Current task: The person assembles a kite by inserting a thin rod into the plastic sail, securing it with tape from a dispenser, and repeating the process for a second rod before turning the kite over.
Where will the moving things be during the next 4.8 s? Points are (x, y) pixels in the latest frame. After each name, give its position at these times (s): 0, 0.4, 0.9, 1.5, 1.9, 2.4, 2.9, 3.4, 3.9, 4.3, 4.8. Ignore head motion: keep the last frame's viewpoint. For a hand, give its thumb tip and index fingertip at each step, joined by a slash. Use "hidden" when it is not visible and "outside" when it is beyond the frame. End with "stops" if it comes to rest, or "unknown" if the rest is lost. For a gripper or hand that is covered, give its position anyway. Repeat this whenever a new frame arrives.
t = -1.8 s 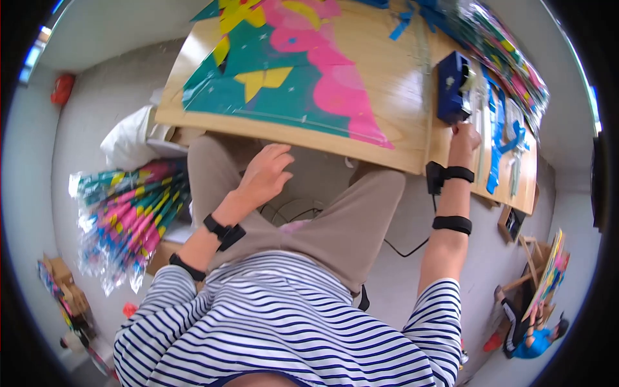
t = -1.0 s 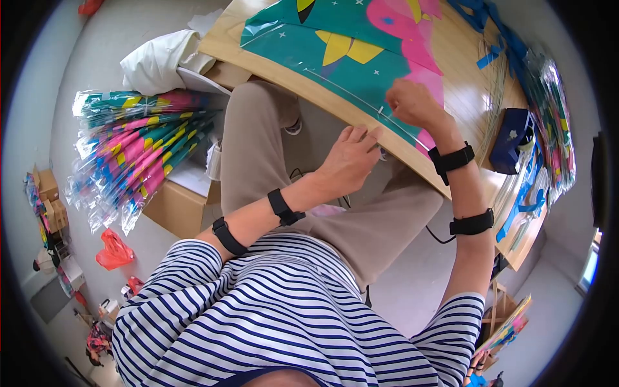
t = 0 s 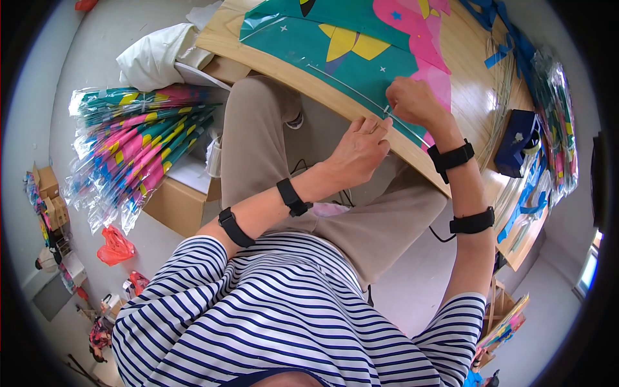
small piece of clear tape: hidden hidden hidden hidden hidden hidden hidden hidden (509, 171) (501, 173) (394, 104)
right hand: (399, 105)/(399, 106) (404, 102)/(402, 98) (399, 104)/(407, 100) (396, 108)/(402, 106) (485, 134)/(487, 137) (528, 166)/(524, 172) (522, 176)/(519, 177) (513, 188)/(505, 185) (508, 170)/(508, 171) (501, 167)/(501, 168) (401, 101)/(404, 99)

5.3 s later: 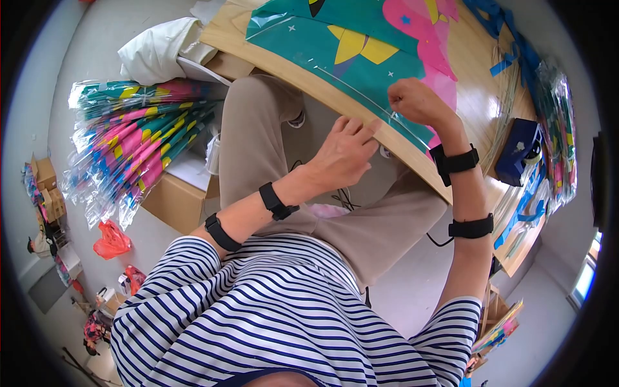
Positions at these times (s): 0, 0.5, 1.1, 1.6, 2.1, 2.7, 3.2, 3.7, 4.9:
teal and pink cartoon kite sail: (374, 59) (374, 59) (374, 59) (374, 59) (374, 59) (374, 59) (374, 59) (374, 59) (362, 53)
left hand: (365, 164)/(367, 153) (371, 158)/(373, 147) (371, 155)/(374, 144) (373, 155)/(375, 143) (373, 155)/(375, 145) (371, 156)/(374, 146) (373, 159)/(378, 146) (367, 159)/(374, 146) (322, 22)/(327, 17)
right hand: (397, 103)/(398, 102) (397, 104)/(397, 102) (397, 103)/(397, 101) (395, 104)/(401, 96) (394, 110)/(407, 111) (388, 107)/(402, 110) (402, 116)/(414, 121) (402, 123)/(411, 125) (391, 159)/(413, 139)

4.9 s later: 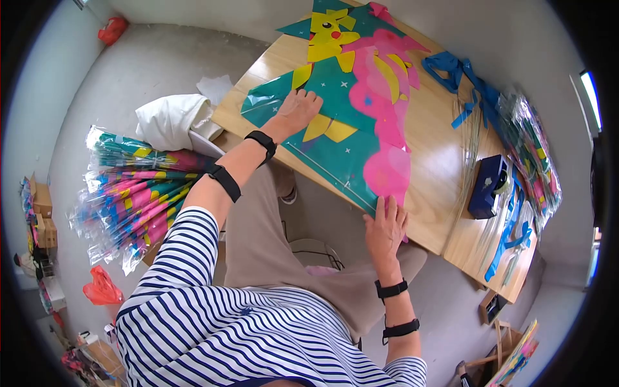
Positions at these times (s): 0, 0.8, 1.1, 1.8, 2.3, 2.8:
teal and pink cartoon kite sail: (340, 134) (338, 132) (342, 132) (335, 118) (305, 145) (378, 92)
left hand: (308, 110)/(312, 106) (303, 109)/(309, 107) (309, 96)/(314, 94) (234, 114)/(239, 112) (213, 139)/(218, 135) (239, 71)/(246, 61)
right hand: (368, 218)/(383, 198) (369, 218)/(379, 204) (384, 187)/(397, 180) (396, 176)/(413, 162) (387, 126)/(389, 116) (525, 61)/(520, 46)

